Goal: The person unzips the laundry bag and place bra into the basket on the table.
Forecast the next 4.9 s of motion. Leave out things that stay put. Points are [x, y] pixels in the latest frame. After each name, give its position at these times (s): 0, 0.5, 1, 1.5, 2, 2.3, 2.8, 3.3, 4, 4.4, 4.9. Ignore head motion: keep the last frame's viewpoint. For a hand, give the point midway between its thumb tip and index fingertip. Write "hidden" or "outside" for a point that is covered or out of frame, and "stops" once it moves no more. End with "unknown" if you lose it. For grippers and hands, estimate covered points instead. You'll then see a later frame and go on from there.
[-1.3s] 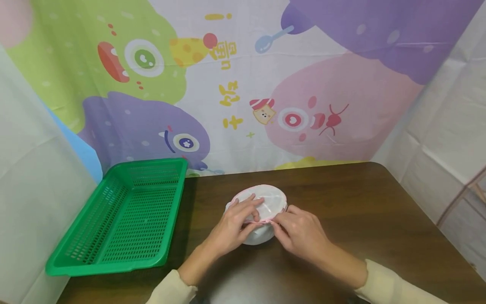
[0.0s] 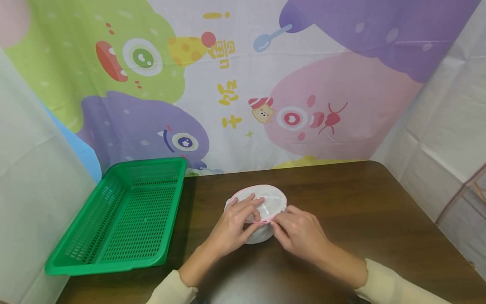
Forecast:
left hand: [257, 219] [259, 220] [256, 219] [259, 219] [256, 219] [259, 219] [257, 220] [258, 222] [252, 212] [249, 204] [241, 197]
right hand: [271, 221] [269, 222] [271, 219] [268, 220] [271, 220] [269, 221] [271, 220] [273, 222] [275, 226] [273, 220] [261, 226]

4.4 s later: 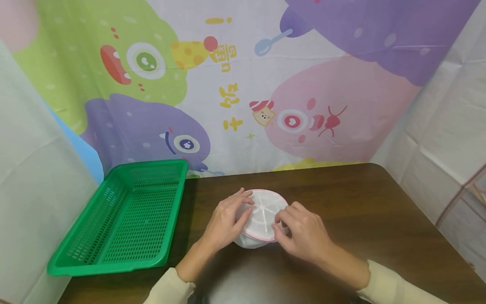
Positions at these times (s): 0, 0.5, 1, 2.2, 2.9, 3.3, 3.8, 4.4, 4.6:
left hand: [250, 205] [242, 198] [245, 201] [239, 208] [243, 202] [242, 204] [242, 207] [239, 210] [237, 207]
right hand: [273, 221] [261, 227] [264, 228] [273, 214] [264, 228] [268, 223] [271, 220] [274, 215] [274, 216]

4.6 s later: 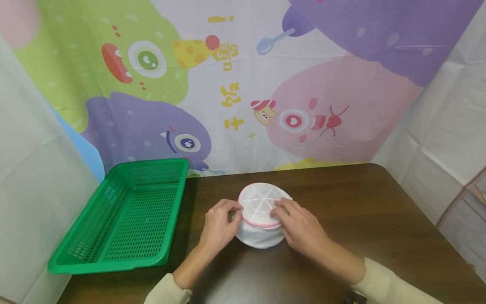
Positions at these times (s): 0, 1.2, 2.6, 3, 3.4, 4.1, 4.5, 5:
left hand: [238, 206] [240, 209] [237, 203] [239, 205] [242, 207] [235, 203] [233, 209] [240, 216]
right hand: [274, 216] [269, 221] [260, 222] [265, 220] [271, 217] [262, 211] stops

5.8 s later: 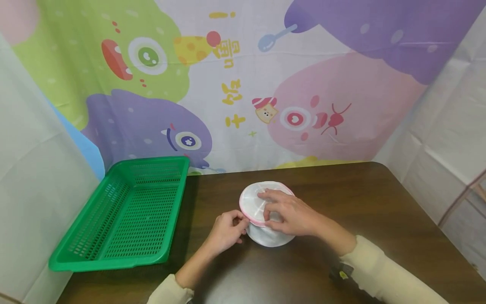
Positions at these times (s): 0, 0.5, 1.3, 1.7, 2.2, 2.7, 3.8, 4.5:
right hand: [265, 219] [266, 217] [265, 206] [265, 197] [268, 182] [274, 167] [280, 160] [285, 159]

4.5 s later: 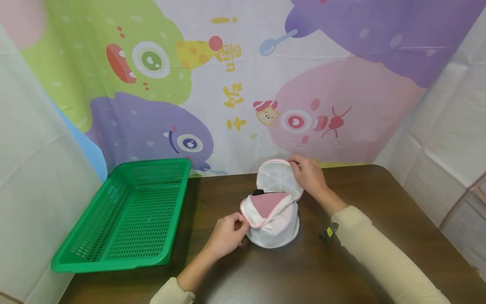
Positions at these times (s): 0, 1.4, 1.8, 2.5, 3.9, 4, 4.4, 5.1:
left hand: [245, 223] [244, 220] [241, 215] [241, 207] [262, 219] [261, 220] [251, 217] [248, 205]
right hand: [286, 161] [285, 175] [284, 173] [282, 179] [272, 217] [275, 218] [282, 216] [286, 211]

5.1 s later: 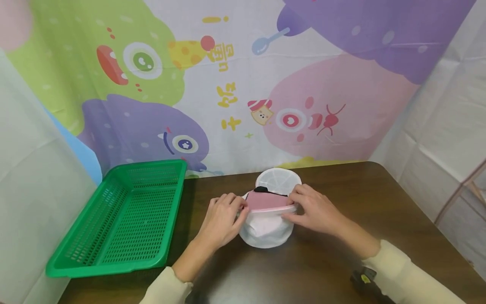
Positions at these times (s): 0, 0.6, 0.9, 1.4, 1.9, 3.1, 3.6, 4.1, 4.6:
left hand: [245, 205] [247, 190] [251, 191] [248, 195] [244, 197] [248, 207] [246, 205] [240, 198] [241, 198]
right hand: [282, 210] [287, 193] [288, 195] [286, 205] [288, 210] [284, 208] [288, 208] [289, 205] [285, 203]

